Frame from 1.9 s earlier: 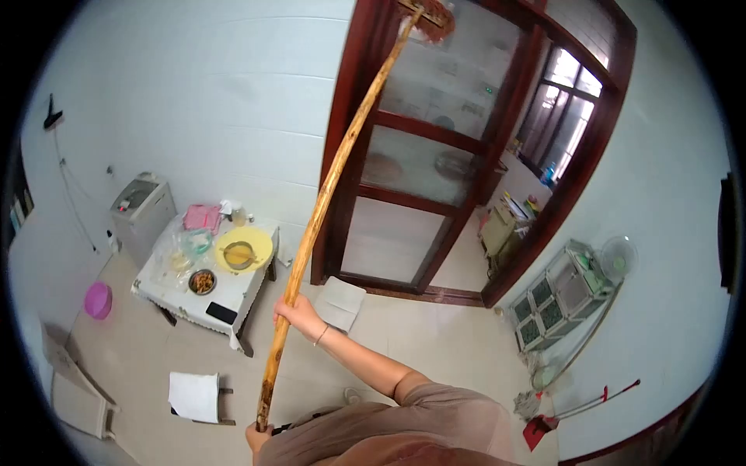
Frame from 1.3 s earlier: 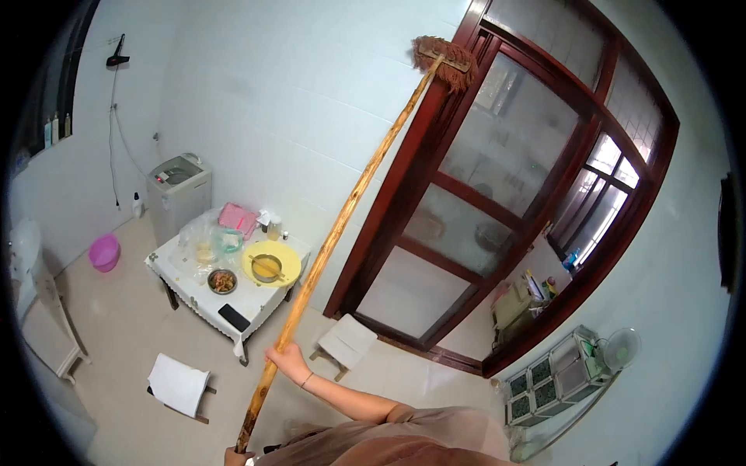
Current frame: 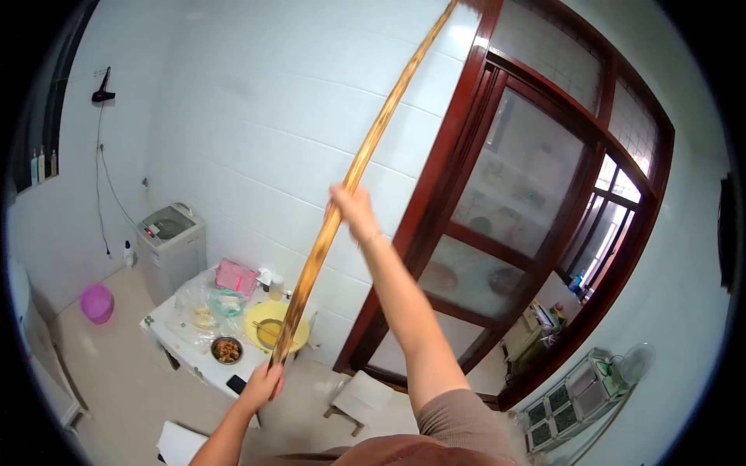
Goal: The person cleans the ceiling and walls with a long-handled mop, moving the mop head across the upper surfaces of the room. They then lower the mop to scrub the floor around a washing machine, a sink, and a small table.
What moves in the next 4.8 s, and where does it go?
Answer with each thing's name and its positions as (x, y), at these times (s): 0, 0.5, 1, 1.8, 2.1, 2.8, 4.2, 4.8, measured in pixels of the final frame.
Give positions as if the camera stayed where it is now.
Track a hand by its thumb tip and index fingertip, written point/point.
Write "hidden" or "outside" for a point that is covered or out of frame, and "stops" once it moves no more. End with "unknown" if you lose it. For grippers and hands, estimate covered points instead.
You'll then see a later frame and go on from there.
long wooden-handled mop with brown head: (375, 133) (317, 164) (343, 62) (333, 142) (327, 179) (335, 186) (282, 138) (267, 289)
left hand: (276, 377)/(278, 391) (211, 394)/(214, 407) (261, 181)/(255, 210) (235, 320)/(234, 340) (200, 405)/(200, 412) (203, 386)/(206, 393) (183, 317)/(183, 334) (153, 465)/(148, 465)
right hand: (327, 202)/(327, 211) (264, 254)/(268, 247) (303, 342)/(298, 337) (268, 342)/(266, 337) (224, 319)/(221, 310) (237, 289)/(235, 296) (263, 154)/(287, 156) (190, 340)/(189, 343)

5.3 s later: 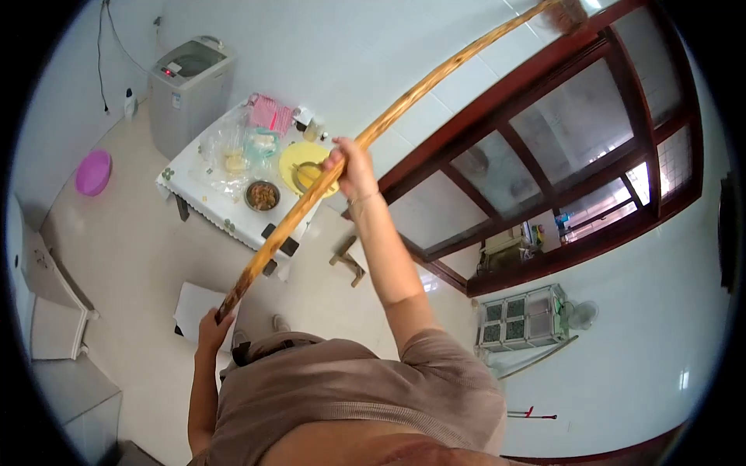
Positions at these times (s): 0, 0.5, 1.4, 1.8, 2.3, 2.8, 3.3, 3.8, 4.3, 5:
long wooden-handled mop with brown head: (373, 132) (332, 206) (325, 269) (300, 290) (280, 304) (281, 269) (264, 242) (231, 270) (243, 225) (173, 246)
left hand: (230, 317)/(220, 318) (196, 392)/(191, 392) (225, 440)/(220, 438) (212, 450)/(206, 449) (200, 463)/(197, 463) (189, 451)/(188, 455) (172, 427)/(168, 425) (164, 437)/(164, 443) (172, 408)/(171, 408) (135, 420)/(134, 419)
right hand: (338, 140)/(333, 144) (263, 258)/(257, 254) (276, 318)/(271, 315) (258, 330)/(253, 327) (245, 340)/(242, 338) (229, 330)/(226, 326) (206, 297)/(204, 295) (193, 310)/(194, 310) (195, 271)/(200, 274) (153, 272)/(156, 274)

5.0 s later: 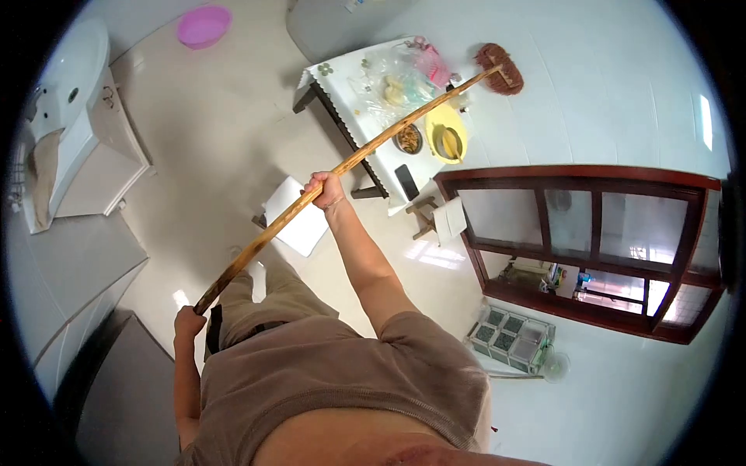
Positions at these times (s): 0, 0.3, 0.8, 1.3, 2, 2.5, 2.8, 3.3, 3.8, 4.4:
long wooden-handled mop with brown head: (356, 158) (339, 156) (364, 92) (316, 79) (335, 22) (299, 53) (291, 59) (335, 9) (320, 39) outside
left hand: (201, 315)/(195, 313) (191, 313)/(186, 312) (172, 242)/(167, 240) (132, 260)/(130, 261) (143, 188)/(142, 187) (105, 226)/(103, 228) (110, 234)/(107, 234) (149, 187)/(146, 187) (154, 250)/(148, 251) (186, 112)/(179, 118)
right hand: (315, 171)/(319, 175) (306, 165)/(311, 170) (316, 96)/(320, 98) (255, 101)/(258, 104) (274, 25)/(277, 28) (237, 78)/(240, 80) (239, 80)/(241, 83) (272, 27)/(273, 29) (250, 55)/(252, 56) outside

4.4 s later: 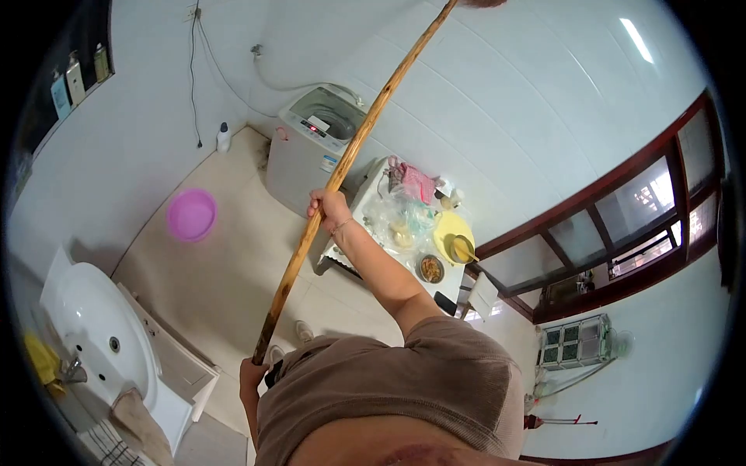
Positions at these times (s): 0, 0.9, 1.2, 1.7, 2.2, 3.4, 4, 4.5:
long wooden-handled mop with brown head: (356, 144) (388, 173) (418, 151) (368, 232) (435, 181) (457, 213) (499, 142) hidden
left hand: (268, 364)/(262, 366) (263, 380)/(256, 380) (267, 346)/(259, 346) (223, 422)/(218, 427) (260, 357)/(253, 361) (253, 336)/(248, 340) (306, 291)/(299, 294) unknown
right hand: (311, 195)/(316, 200) (335, 228)/(340, 235) (372, 183)/(376, 188) (302, 300)/(304, 300) (372, 230)/(373, 229) (412, 237)/(411, 236) (453, 167)/(452, 167) unknown

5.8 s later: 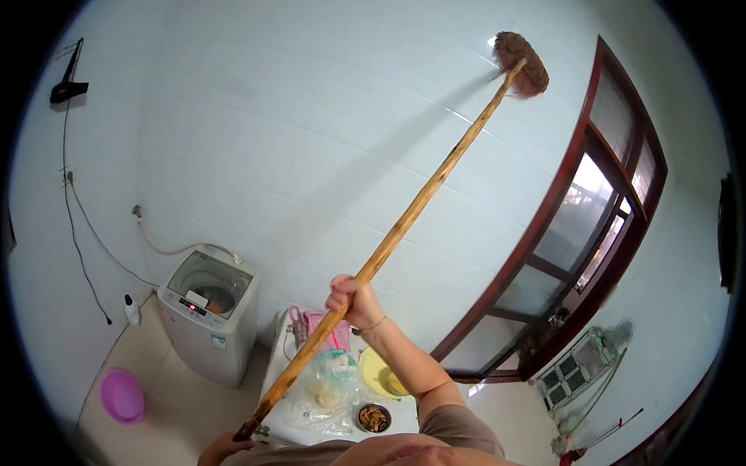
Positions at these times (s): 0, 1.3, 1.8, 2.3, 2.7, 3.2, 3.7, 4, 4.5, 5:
long wooden-handled mop with brown head: (400, 230) (439, 38) (368, 168) (350, 221) (358, 129) (375, 48) (290, 160) (274, 229) (280, 106) (290, 2)
left hand: (257, 435)/(253, 439) (369, 133)/(353, 160) (254, 368)/(247, 381) (237, 447)/(231, 449) (268, 316)/(266, 335) (309, 168)/(308, 198) (217, 376)/(221, 400) outside (208, 318)/(213, 349) (222, 108)/(215, 145)
right hand: (345, 276)/(343, 277) (394, 61)/(398, 67) (264, 296)/(277, 289) (231, 397)/(241, 389) (282, 234)/(297, 225) (330, 92)/(335, 96) (216, 311)/(229, 298) (202, 430)/(212, 418) (209, 243)/(223, 232) (249, 47)/(256, 51)

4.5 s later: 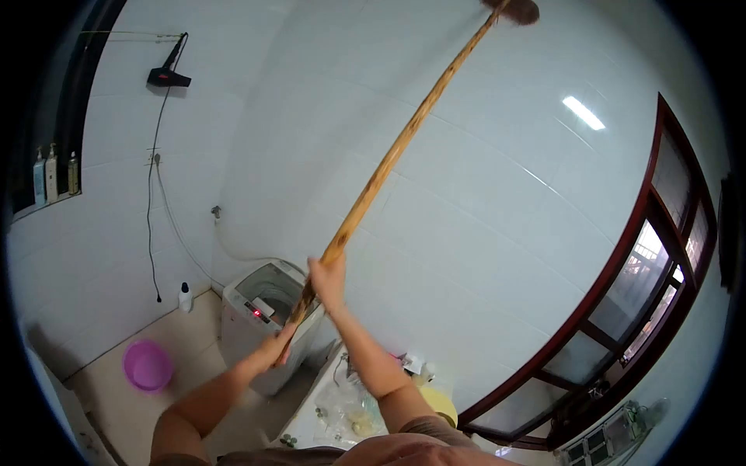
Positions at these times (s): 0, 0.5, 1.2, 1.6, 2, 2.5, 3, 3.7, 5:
long wooden-handled mop with brown head: (396, 149) (409, 55) (323, 155) (325, 133) (347, 44) (325, 26) (260, 140) (259, 59) (207, 130)
left hand: (289, 323)/(284, 352) (345, 140)/(334, 171) (211, 303)/(214, 308) (208, 315)/(209, 329) (252, 185)/(252, 204) (236, 151)/(233, 170) (160, 298)/(157, 301) (174, 194)/(173, 212) (114, 296)/(116, 314)
right hand: (312, 256)/(326, 249) (367, 88)/(373, 94) (194, 298)/(213, 288) (209, 276)/(226, 270) (283, 122)/(296, 122) (269, 93)/(280, 93) (143, 286)/(147, 289) (204, 143)/(204, 144) (154, 261)/(151, 267)

